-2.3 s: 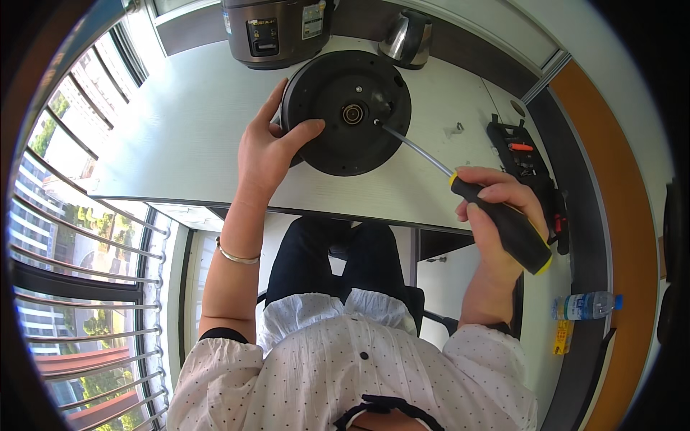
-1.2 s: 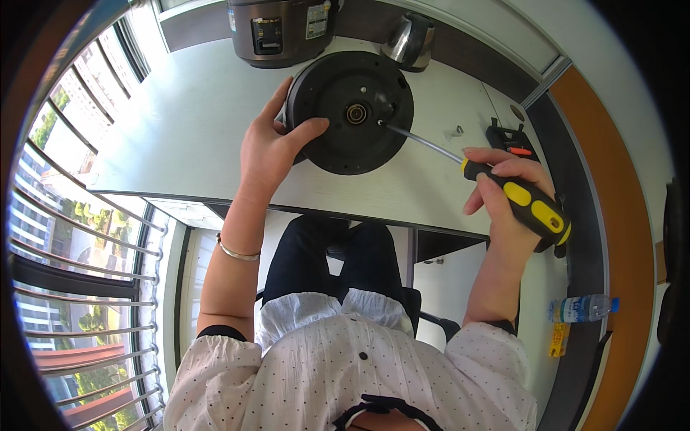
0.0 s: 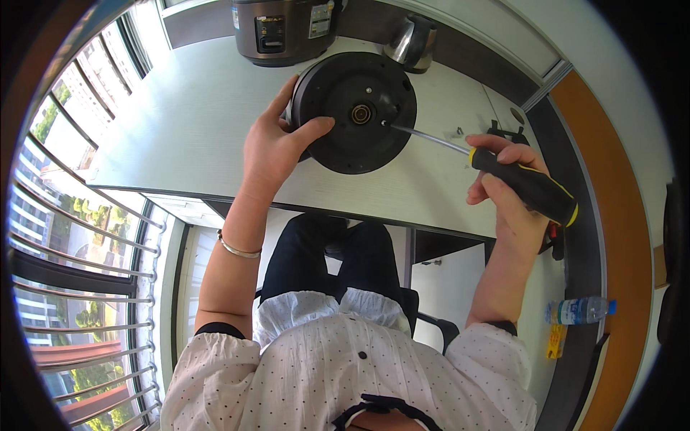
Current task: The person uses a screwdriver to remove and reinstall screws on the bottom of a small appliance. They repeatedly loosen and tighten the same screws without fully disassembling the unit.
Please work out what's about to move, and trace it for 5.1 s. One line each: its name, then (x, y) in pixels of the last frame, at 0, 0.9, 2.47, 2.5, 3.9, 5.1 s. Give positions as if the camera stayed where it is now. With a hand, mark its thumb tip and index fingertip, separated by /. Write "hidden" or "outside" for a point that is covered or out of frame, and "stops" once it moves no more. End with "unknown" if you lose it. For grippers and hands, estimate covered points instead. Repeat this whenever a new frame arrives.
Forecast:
black and yellow screwdriver: (501, 172) (501, 167) (502, 167) (502, 170) (495, 185) (491, 165)
right hand: (484, 184)/(500, 153) (485, 171)/(502, 144) (471, 171)/(488, 147) (468, 170)/(488, 149) (459, 179)/(460, 151) (444, 160)/(451, 138)

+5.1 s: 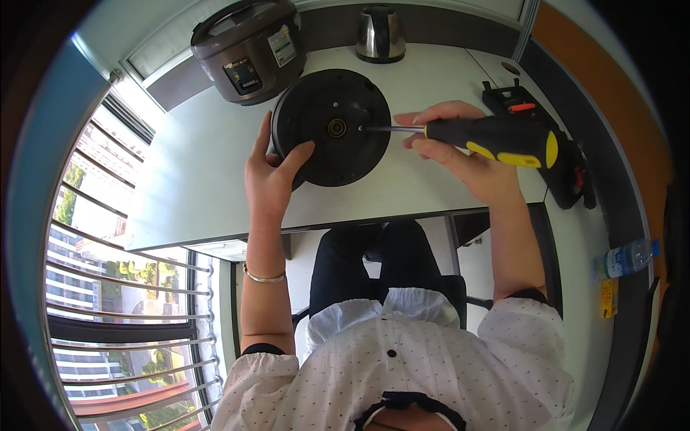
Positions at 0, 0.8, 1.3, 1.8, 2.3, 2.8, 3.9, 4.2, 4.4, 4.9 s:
steel kettle with black base: (331, 128) (329, 126) (330, 127) (328, 126) (329, 128) (332, 129) (310, 126) (310, 128) (311, 131) (313, 134)
black and yellow screwdriver: (469, 134) (481, 130) (470, 148) (477, 123) (468, 133) (478, 148) (455, 168) (420, 155) (415, 154) (410, 151)
left hand: (305, 147)/(271, 118) (302, 146)/(270, 118) (303, 147)/(271, 118) (301, 146)/(269, 118) (303, 147)/(271, 119) (307, 148)/(273, 118) (282, 145)/(268, 125) (282, 146)/(269, 126) (284, 151)/(268, 127) (288, 152)/(270, 131)
right hand: (419, 146)/(419, 121) (426, 137)/(424, 121) (398, 149)/(419, 133) (421, 128)/(418, 106) (417, 146)/(420, 116) (415, 136)/(428, 127) (427, 154)/(426, 138) (416, 148)/(401, 135) (411, 144)/(397, 137) (400, 141)/(394, 135)

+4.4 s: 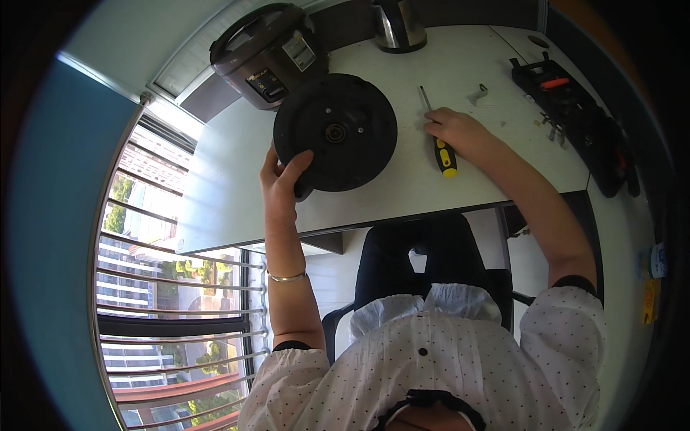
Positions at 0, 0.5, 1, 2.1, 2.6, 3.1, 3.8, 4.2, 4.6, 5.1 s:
small silver screw: hidden (502, 122) (504, 123) (467, 110) (344, 142) (338, 149) (336, 147) (331, 147) stops
left hand: (309, 155)/(295, 133) (313, 157)/(297, 137) (313, 156)/(302, 138) (321, 152)/(293, 126) (325, 152)/(296, 127) (325, 152)/(297, 127) (325, 152)/(297, 127) (322, 151)/(296, 127) stops
right hand: (444, 134)/(428, 128) (433, 131)/(426, 126) (506, 120)/(512, 118) (468, 112)/(467, 111) (350, 146)/(355, 141) (350, 151)/(342, 147) (347, 148)/(346, 145) (344, 146)/(339, 139) stops

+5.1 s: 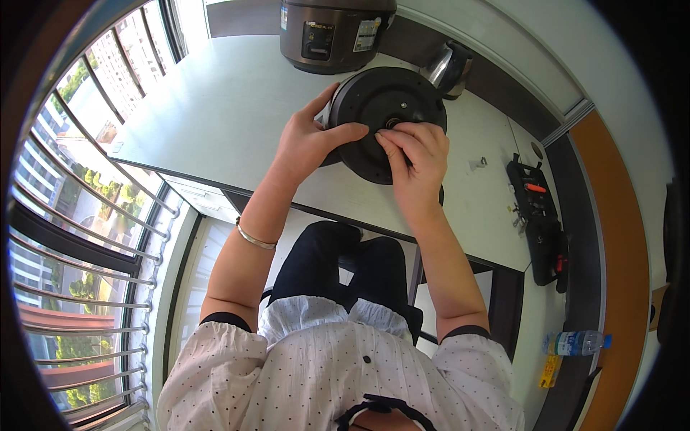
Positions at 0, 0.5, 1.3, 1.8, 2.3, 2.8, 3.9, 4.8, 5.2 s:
black and yellow screwdriver: (441, 196) (441, 196) (441, 196) (441, 196) (441, 196) (441, 196) (441, 196) (436, 186) (500, 208)
right hand: (380, 140)/(386, 135) (382, 142)/(388, 138) (382, 135)/(388, 131) (384, 139)/(389, 129) (383, 144)/(388, 136) (387, 146)/(386, 136) (387, 143)/(393, 128) (441, 204)/(432, 189) (480, 209)/(502, 198)

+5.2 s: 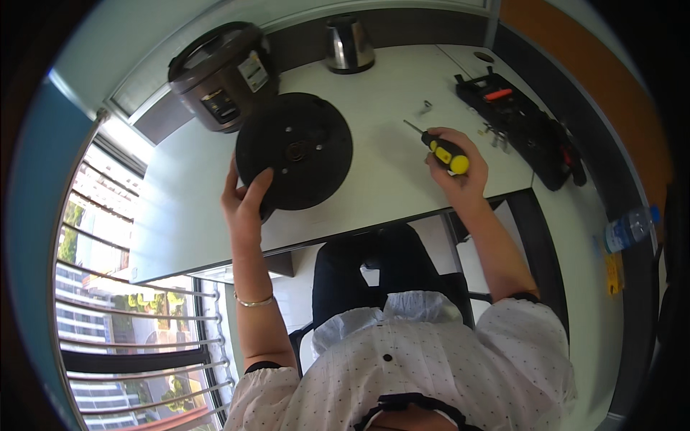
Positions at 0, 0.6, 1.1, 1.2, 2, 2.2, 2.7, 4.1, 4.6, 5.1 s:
black and yellow screwdriver: (442, 149) (442, 230) (412, 223) (411, 223) (414, 222) (418, 216) (417, 213) (367, 225) (359, 206) (403, 205)
small silver screw: (285, 170) (285, 170) (285, 170) (285, 170) (288, 175) (290, 175) (288, 177) hidden hidden (297, 178)
left hand: (267, 173)/(244, 152) (273, 174)/(244, 153) (276, 172)/(246, 151) (276, 172)/(246, 151) (281, 175)/(249, 152) (282, 175)/(250, 153) (285, 175)/(250, 153) (269, 173)/(243, 149) (274, 174)/(246, 148) (293, 176)/(255, 151)
right hand: (431, 159)/(442, 136) (432, 261)/(450, 231) (397, 248)/(407, 221) (396, 249)/(404, 222) (399, 242)/(412, 216) (403, 233)/(420, 206) (403, 242)/(406, 198) (330, 240)/(331, 207) (326, 214)/(344, 188) (352, 221)/(351, 193)

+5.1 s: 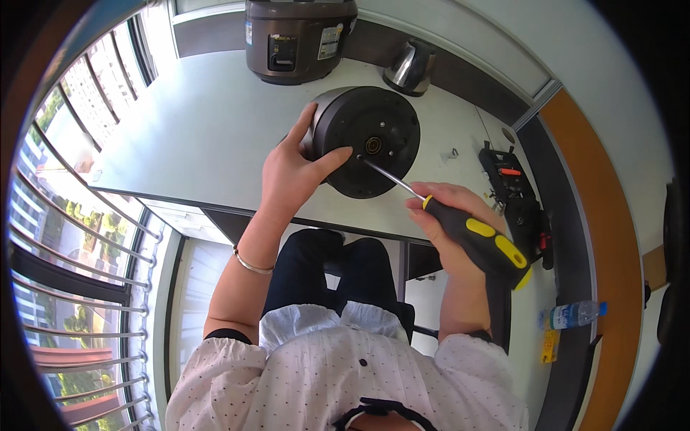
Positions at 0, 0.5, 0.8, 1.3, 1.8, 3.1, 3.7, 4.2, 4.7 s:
black and yellow screwdriver: (458, 224) (468, 220) (459, 226) (466, 218) (462, 230) (465, 225) (465, 225) (450, 238) (452, 241)
right hand: (409, 219)/(429, 196) (420, 206)/(433, 184) (417, 218)/(429, 191) (417, 211)/(435, 188) (417, 211)/(436, 193) (426, 219)/(441, 193) (415, 215)/(448, 180) (409, 229)/(425, 206) (409, 230)/(431, 211)

